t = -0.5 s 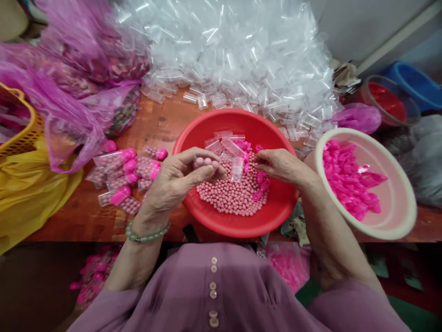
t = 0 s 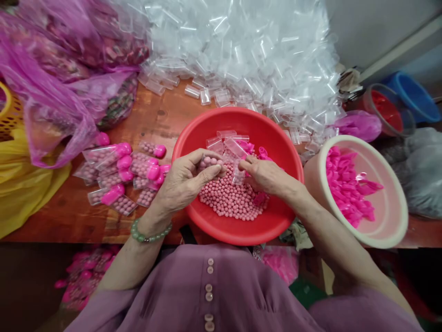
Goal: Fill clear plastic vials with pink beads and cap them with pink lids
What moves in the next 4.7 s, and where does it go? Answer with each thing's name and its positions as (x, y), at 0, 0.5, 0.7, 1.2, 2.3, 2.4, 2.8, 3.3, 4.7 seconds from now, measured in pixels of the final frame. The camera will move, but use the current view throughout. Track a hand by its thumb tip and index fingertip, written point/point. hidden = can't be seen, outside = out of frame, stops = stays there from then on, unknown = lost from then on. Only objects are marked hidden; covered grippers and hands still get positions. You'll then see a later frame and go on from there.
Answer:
pink vial lid: hidden hidden (239, 147) (243, 160) (225, 162) (225, 165) (230, 152) (219, 153) (211, 152)
right hand: (247, 175)/(238, 172) (218, 166)/(205, 161) (243, 159)/(236, 155) (247, 174)/(244, 169) (229, 168)/(223, 162) (226, 171)/(218, 160) (233, 148)/(227, 142) (222, 151)/(211, 144) (208, 175)/(198, 135)

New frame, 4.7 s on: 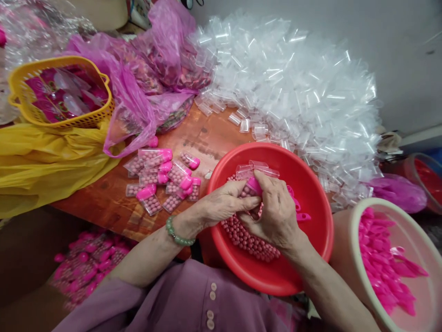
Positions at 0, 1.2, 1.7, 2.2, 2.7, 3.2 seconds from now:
clear vial of pink beads: (249, 191) (221, 174) (181, 161) (155, 153) stops
pink vial lid: (254, 184) (223, 160) (166, 150) stops
clear vial of pink beads: hidden hidden (249, 198) (249, 197) (253, 202) (262, 209)
left hand: (272, 201)/(264, 205) (234, 163)/(235, 166) (186, 154)/(181, 139) (246, 202)/(249, 192) (252, 204)/(249, 208) (268, 228)/(263, 216)
right hand: (243, 204)/(253, 170) (264, 194)/(276, 158) (261, 203)/(255, 196) (256, 202)/(255, 199) (260, 206)/(254, 201) (287, 222)/(280, 215)

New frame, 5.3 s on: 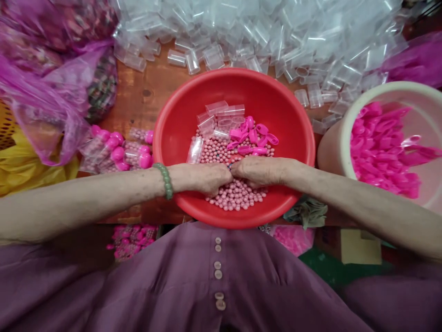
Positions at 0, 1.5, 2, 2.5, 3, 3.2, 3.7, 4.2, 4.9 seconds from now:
clear vial of pink beads: hidden (200, 151) (202, 153) (194, 148) (188, 142) (188, 134) (183, 139) (187, 156) (177, 149)
pink vial lid: hidden hidden hidden hidden (234, 134) (234, 133) (234, 134) (218, 145) (203, 152)
left hand: (215, 187)/(219, 190) (203, 158)/(221, 145) (214, 161)/(224, 144) (204, 159)/(214, 132) (198, 134)/(207, 128) (201, 138)/(206, 126) (205, 144)/(207, 131) (210, 160)/(212, 147) (201, 156)/(203, 139)

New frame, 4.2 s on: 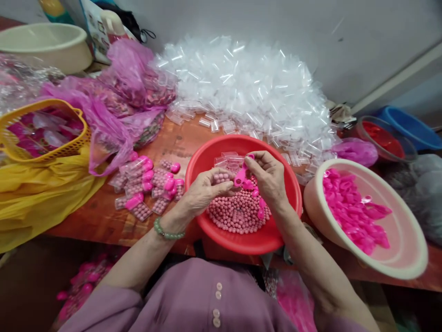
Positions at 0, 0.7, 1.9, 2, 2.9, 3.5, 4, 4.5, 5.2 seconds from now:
clear vial of pink beads: (222, 179) (218, 174) (223, 179) (223, 179) (223, 180) (148, 167) (152, 168) stops
pink vial lid: (240, 176) (230, 179) (227, 171) (227, 170) (224, 171) (152, 156) (161, 169) stops
clear vial of pink beads: hidden hidden hidden hidden hidden hidden hidden (222, 178) (222, 202)
left hand: (238, 183)/(235, 177) (233, 180)/(231, 171) (232, 177)/(235, 183) (231, 176)/(234, 182) (229, 173)/(232, 181) (160, 161)/(158, 155) (202, 171)/(205, 161) (212, 179)/(218, 173) (227, 203)/(222, 195)
right hand: (245, 159)/(246, 159) (233, 182)/(228, 177) (223, 187)/(224, 167) (219, 195)/(222, 166) (215, 191)/(215, 163) (237, 176)/(236, 169) (232, 176)/(230, 174) (219, 183)/(224, 180) (218, 207)/(223, 209)

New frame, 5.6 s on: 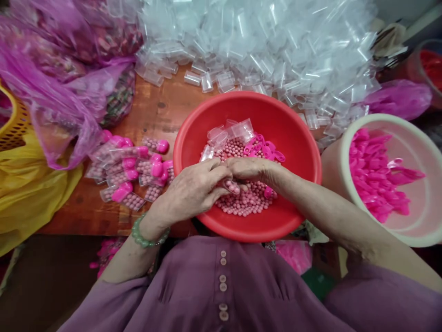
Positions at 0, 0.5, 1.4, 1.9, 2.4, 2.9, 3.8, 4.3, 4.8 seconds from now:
clear vial of pink beads: (231, 186) (225, 171) (216, 154) (216, 153) (219, 148) (220, 152) (217, 153) (210, 148) (210, 150)
pink vial lid: hidden hidden (251, 144) (239, 152) (246, 151) (226, 130) (227, 138) (237, 126) (225, 129)
left hand: (228, 186)/(231, 181) (233, 183)/(232, 175) (228, 159)/(228, 155) (228, 158)/(227, 154) (229, 153)/(232, 148) (231, 159)/(242, 143) (229, 152)/(233, 152) (200, 121)/(228, 143) (194, 117)/(233, 145)

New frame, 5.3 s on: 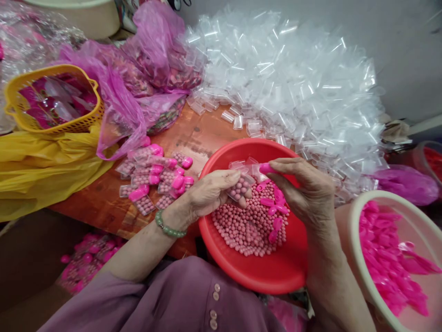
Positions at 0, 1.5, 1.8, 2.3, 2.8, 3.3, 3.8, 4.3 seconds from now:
clear vial of pink beads: (240, 187) (239, 185) (237, 187) (236, 186) (240, 187) (245, 180) (241, 190) (247, 200)
pink vial lid: (267, 168) (248, 170) (245, 170) (242, 170) (246, 171) (253, 166) (246, 173) (250, 183)
left hand: (246, 173)/(254, 186) (236, 156)/(259, 181) (238, 159)/(254, 185) (239, 156)/(260, 176) (237, 153)/(264, 175) (240, 157)/(259, 172) (241, 153)/(264, 175) (247, 167)/(265, 185)
right hand: (267, 175)/(265, 169) (250, 172)/(252, 166) (247, 172)/(248, 167) (227, 194)/(240, 162) (230, 194)/(247, 163) (235, 187)/(254, 156) (230, 198)/(241, 165) (231, 207)/(243, 171)

